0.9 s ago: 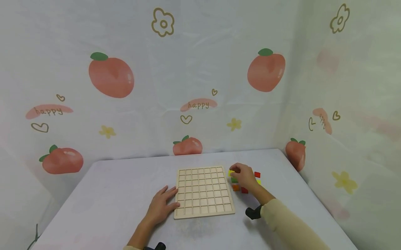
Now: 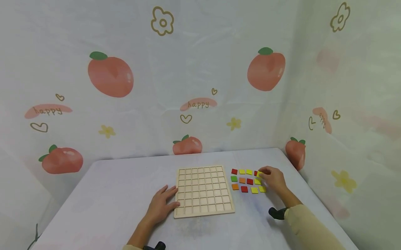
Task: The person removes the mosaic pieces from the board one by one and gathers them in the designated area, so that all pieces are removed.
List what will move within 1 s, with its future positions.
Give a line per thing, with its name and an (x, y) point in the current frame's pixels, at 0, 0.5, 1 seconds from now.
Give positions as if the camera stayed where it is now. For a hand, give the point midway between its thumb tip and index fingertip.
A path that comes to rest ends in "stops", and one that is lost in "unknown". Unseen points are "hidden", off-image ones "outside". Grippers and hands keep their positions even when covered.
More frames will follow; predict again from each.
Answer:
yellow square mosaic tile: (259, 174) (267, 179) (265, 181)
right hand: (259, 174) (267, 179) (265, 181)

